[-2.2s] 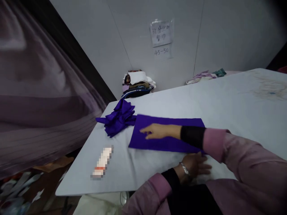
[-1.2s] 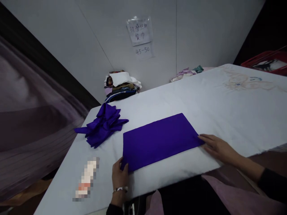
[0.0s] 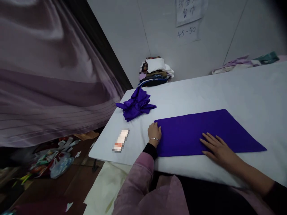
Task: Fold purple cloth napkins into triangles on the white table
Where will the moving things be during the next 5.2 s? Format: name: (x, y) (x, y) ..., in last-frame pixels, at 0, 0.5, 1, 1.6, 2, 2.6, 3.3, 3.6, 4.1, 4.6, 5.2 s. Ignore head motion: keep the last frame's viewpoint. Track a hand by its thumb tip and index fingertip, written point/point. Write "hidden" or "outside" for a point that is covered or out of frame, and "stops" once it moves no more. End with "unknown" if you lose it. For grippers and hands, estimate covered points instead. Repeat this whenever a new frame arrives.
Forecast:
flat purple cloth napkin: (199, 132) (199, 132) (198, 132) (194, 132) (190, 132) (188, 132) (189, 132) (188, 133) (189, 132) (189, 131) (196, 132)
left hand: (161, 127)/(159, 124) (157, 126)/(157, 125) (156, 126)/(154, 122) (154, 125)/(153, 121) (154, 124)/(152, 119) (154, 124)/(151, 119) (155, 122)/(152, 119) stops
right hand: (203, 152)/(199, 140) (204, 153)/(199, 140) (208, 150)/(204, 139) (207, 144)/(205, 134) (176, 132)/(175, 121) (198, 121)/(199, 112) (228, 113)/(224, 109) (224, 112)/(223, 108) (230, 111)/(226, 106) (228, 111)/(224, 108) (227, 114)/(224, 112)

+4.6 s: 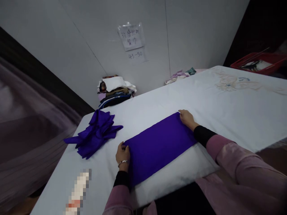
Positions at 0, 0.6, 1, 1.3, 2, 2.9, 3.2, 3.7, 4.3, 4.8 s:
flat purple cloth napkin: (158, 144) (164, 142) (164, 142) (162, 145) stops
left hand: (127, 145)/(123, 141) (128, 147)/(124, 143) (125, 148)/(122, 144) (146, 155)/(143, 147) (154, 160)/(148, 150) unknown
right hand: (182, 114)/(179, 111) (182, 116)/(180, 115) (180, 117)/(180, 114) (164, 147)/(161, 137) (196, 133)/(195, 123) (193, 130)/(193, 121) (166, 147)/(164, 134) unknown

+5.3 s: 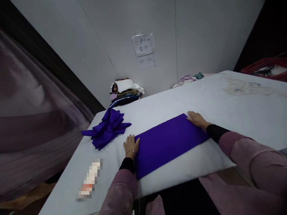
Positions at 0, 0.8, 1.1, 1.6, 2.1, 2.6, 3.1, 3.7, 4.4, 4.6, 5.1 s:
flat purple cloth napkin: (168, 142) (168, 133) (167, 133) (167, 133) (167, 133) (167, 133) (167, 133) (168, 132) (178, 127) (179, 127) (181, 126)
left hand: (138, 138)/(133, 136) (142, 126)/(139, 123) (159, 138)/(155, 131) (133, 150)/(127, 144) (154, 139)/(148, 134) (141, 144)/(135, 139) (139, 144)/(132, 141) (137, 146)/(133, 145) (186, 127)/(184, 123) (183, 134)/(183, 130) (178, 140)/(175, 133)
right hand: (186, 118)/(186, 112) (182, 116)/(181, 110) (161, 141)/(157, 133) (193, 133)/(193, 124) (160, 139)/(160, 130) (195, 128)/(197, 120) (185, 132)/(185, 124) (167, 146)/(163, 135) (184, 120)/(180, 124) (185, 126)/(182, 124) (192, 126)/(187, 119)

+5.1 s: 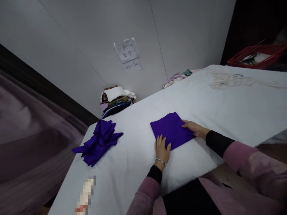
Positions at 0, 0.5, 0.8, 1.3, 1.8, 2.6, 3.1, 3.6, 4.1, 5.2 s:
right hand: (182, 128)/(177, 121) (181, 124)/(181, 116) (182, 124)/(180, 114) (176, 118)/(177, 110) (178, 116)/(175, 108) (168, 144)/(167, 133) (186, 144)/(183, 131) (187, 145)/(184, 131) (187, 144)/(184, 131) (169, 124)/(168, 117)

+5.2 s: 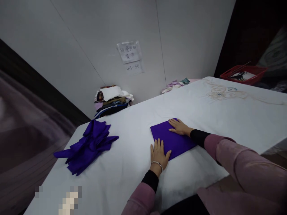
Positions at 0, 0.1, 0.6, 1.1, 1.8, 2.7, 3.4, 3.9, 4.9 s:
right hand: (169, 130)/(168, 122) (169, 128)/(168, 120) (158, 147)/(152, 138) (149, 137)/(147, 130) (147, 130)/(147, 124) (147, 147)/(144, 138) (142, 129)/(142, 123) (152, 142)/(149, 135) (150, 140)/(147, 131)

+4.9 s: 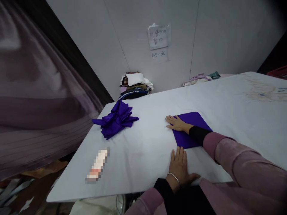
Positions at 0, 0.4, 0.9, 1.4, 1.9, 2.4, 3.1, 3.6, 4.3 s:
flat purple cloth napkin: (191, 129) (191, 129) (191, 129) (191, 129) (189, 129) (190, 128) (187, 126) (184, 131) (175, 135)
left hand: (197, 172)/(186, 152) (174, 131)/(173, 126) (180, 128)/(175, 121) (186, 143)/(185, 135) (181, 147)/(182, 145) (177, 147)/(182, 145) (171, 138)/(176, 136) (180, 151)/(185, 144) (159, 151)/(166, 146)
right hand: (167, 126)/(165, 118) (173, 147)/(170, 133) (181, 169)/(173, 148) (230, 144)/(223, 137) (220, 140)/(213, 139) (221, 142)/(213, 140) (210, 143)/(205, 141) (195, 152)/(189, 150) (200, 143)/(194, 143)

